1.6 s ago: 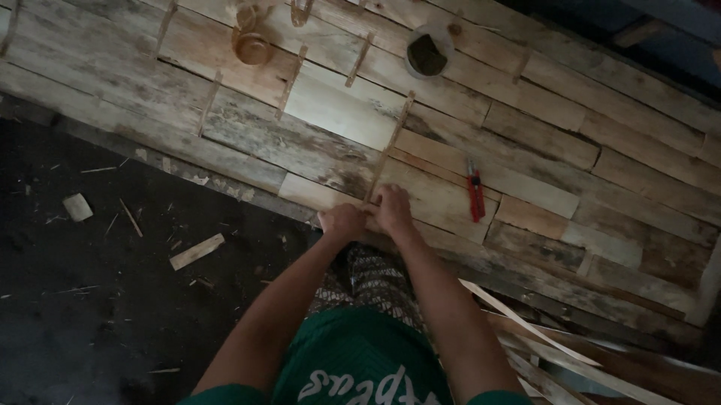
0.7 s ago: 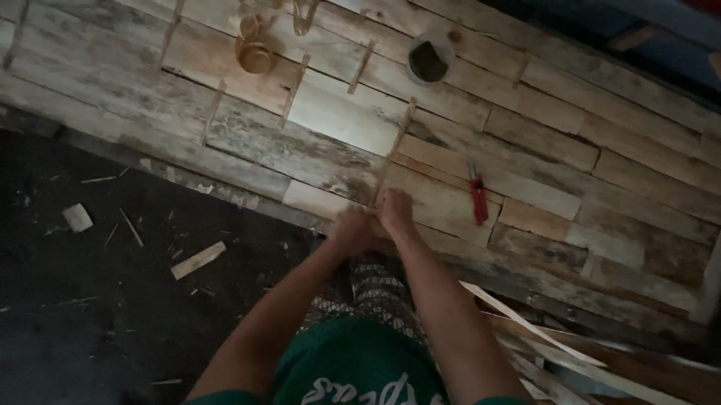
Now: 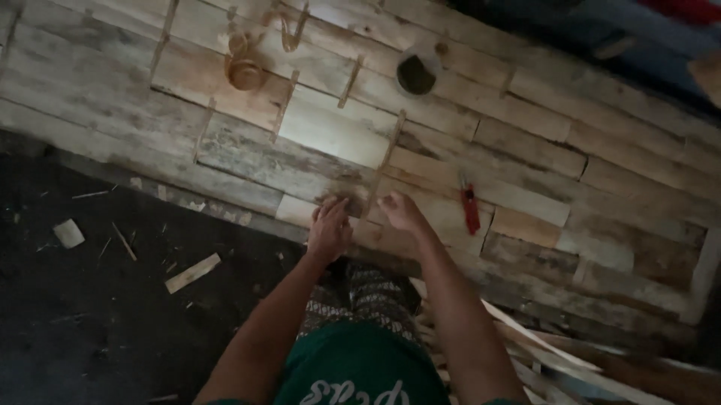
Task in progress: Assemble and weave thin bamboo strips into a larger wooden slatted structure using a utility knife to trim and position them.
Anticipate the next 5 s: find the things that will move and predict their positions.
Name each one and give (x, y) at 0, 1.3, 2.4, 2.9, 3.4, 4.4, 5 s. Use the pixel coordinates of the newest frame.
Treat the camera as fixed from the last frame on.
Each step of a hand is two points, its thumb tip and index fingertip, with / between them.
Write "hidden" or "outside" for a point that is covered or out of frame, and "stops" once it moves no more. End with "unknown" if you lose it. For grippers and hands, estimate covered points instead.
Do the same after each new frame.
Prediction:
round plastic cup with dark sponge: (418, 72) (431, 114) (434, 130) stops
right hand: (378, 200)/(382, 201) (432, 136)/(435, 137) (417, 155)/(430, 138) (369, 235)/(363, 223) (362, 229)/(359, 205) (369, 207)/(379, 192) (367, 209)/(377, 187)

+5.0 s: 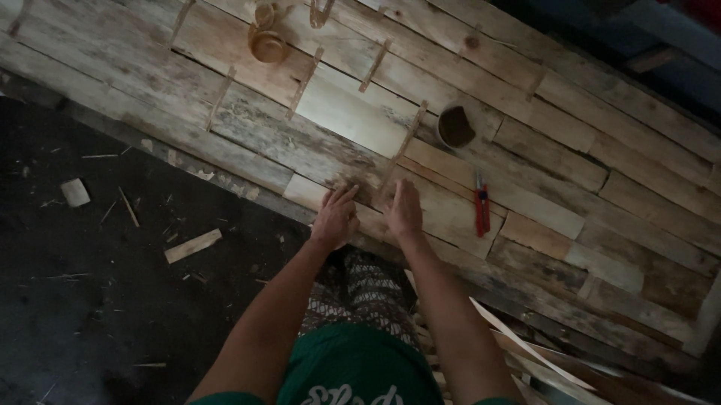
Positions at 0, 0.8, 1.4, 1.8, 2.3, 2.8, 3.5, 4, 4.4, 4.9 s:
strip of brown paper tape: hidden hidden hidden hidden hidden hidden (375, 189) (402, 192) (422, 184) (472, 171)
left hand: (354, 218)/(351, 214) (356, 218)/(351, 214) (350, 217)/(352, 196) (352, 223)/(358, 199) (352, 217)/(352, 207) (361, 214)/(364, 200) (367, 189)/(367, 187) (387, 206)/(391, 189) (400, 192)/(405, 188) (444, 188)/(453, 186)
right hand: (384, 202)/(397, 181) (367, 210)/(395, 180) (362, 175)/(369, 158) (360, 178)/(366, 157) (362, 173)/(370, 152) (364, 173)/(370, 153) (376, 190)/(376, 190) (414, 177)/(415, 181) (441, 170)/(444, 170) (482, 159)/(481, 157)

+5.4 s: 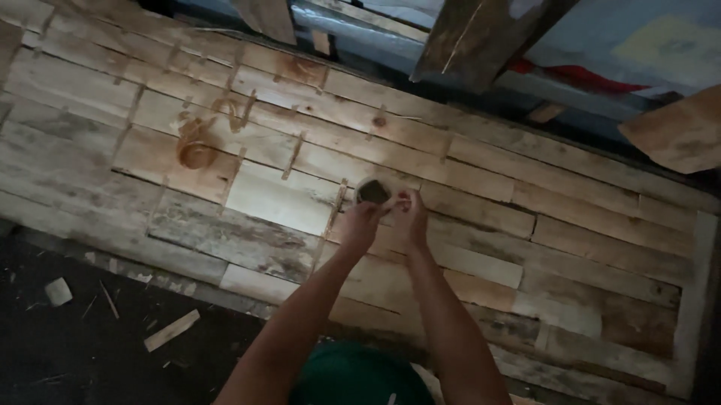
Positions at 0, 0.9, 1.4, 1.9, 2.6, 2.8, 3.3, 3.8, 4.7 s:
strip of brown paper tape: (389, 205) (381, 211) (382, 211) (366, 220) (360, 221) (359, 222) (357, 222) (355, 225) (296, 260)
left hand: (382, 209)/(377, 210) (376, 212)/(368, 213) (383, 210)/(371, 205) (354, 231)/(347, 218) (343, 235)/(335, 225) (344, 235)/(336, 225) (342, 234)/(335, 225) (336, 237)/(338, 235) (290, 279)/(286, 281)
right hand: (393, 200)/(399, 193) (374, 207)/(412, 182) (378, 210)/(414, 185) (380, 203)/(423, 185) (385, 200)/(402, 181) (380, 206)/(383, 199) (380, 213)/(381, 209) (376, 206)/(379, 204) (308, 235)/(314, 237)

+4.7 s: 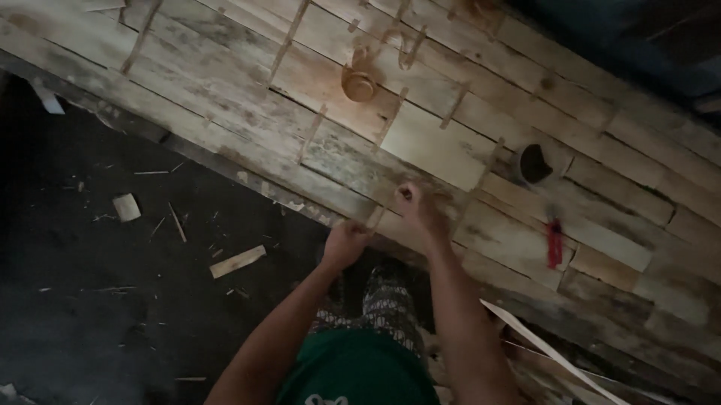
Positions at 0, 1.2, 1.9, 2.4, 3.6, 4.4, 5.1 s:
strip of brown paper tape: (379, 214) (378, 221) (376, 224) (375, 227) (374, 227) (371, 232) (368, 232)
left hand: (371, 233)/(364, 233) (368, 244)/(358, 244) (370, 244)/(359, 247) (368, 246)/(356, 248) (369, 234)/(376, 208) stops
right hand: (396, 191)/(399, 193) (388, 200)/(393, 201) (387, 202)/(396, 202) (387, 202)/(395, 203) (391, 203)/(400, 205) (378, 214)/(399, 207) (377, 218)/(397, 208)

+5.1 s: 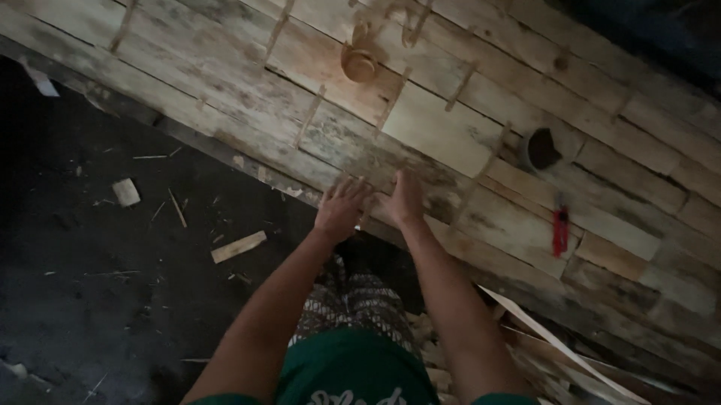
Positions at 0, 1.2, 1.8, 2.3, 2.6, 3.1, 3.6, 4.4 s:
left hand: (363, 215)/(371, 189) (359, 206)/(372, 185) (375, 235)/(366, 230) (367, 216)/(359, 226) (366, 223)/(363, 228) (367, 213)/(367, 232) (373, 223)/(370, 235) (364, 227)/(365, 215)
right hand: (376, 196)/(396, 185) (374, 204)/(395, 176) (368, 203)/(392, 177) (365, 204)/(393, 170) (366, 206)/(392, 175) (364, 206)/(390, 178) (362, 206)/(392, 168) (361, 198)/(388, 180)

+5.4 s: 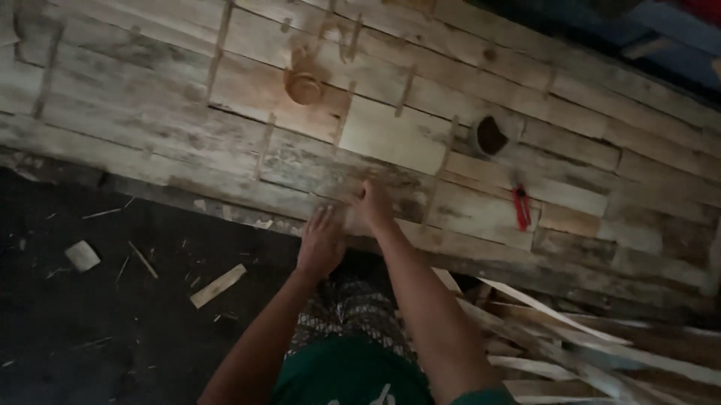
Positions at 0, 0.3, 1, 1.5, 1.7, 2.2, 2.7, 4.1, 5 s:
short piece of brown paper tape: hidden hidden (405, 217) (422, 222) (419, 223) (421, 222) (434, 209) (454, 151) (438, 160)
left hand: (343, 236)/(340, 222) (349, 232)/(346, 225) (396, 220)/(396, 217) (409, 226)/(404, 227) (400, 217)/(398, 212) (415, 224)/(413, 220) (412, 226)/(413, 219) (446, 151)/(433, 143) (440, 162)/(423, 159)
right hand: (354, 194)/(362, 196) (379, 215)/(380, 206) (418, 210)/(411, 211) (452, 206)/(440, 209) (458, 208)/(439, 217) (423, 226)/(422, 222) (442, 201)/(457, 172) (451, 146)/(510, 119) (442, 147)/(498, 121)

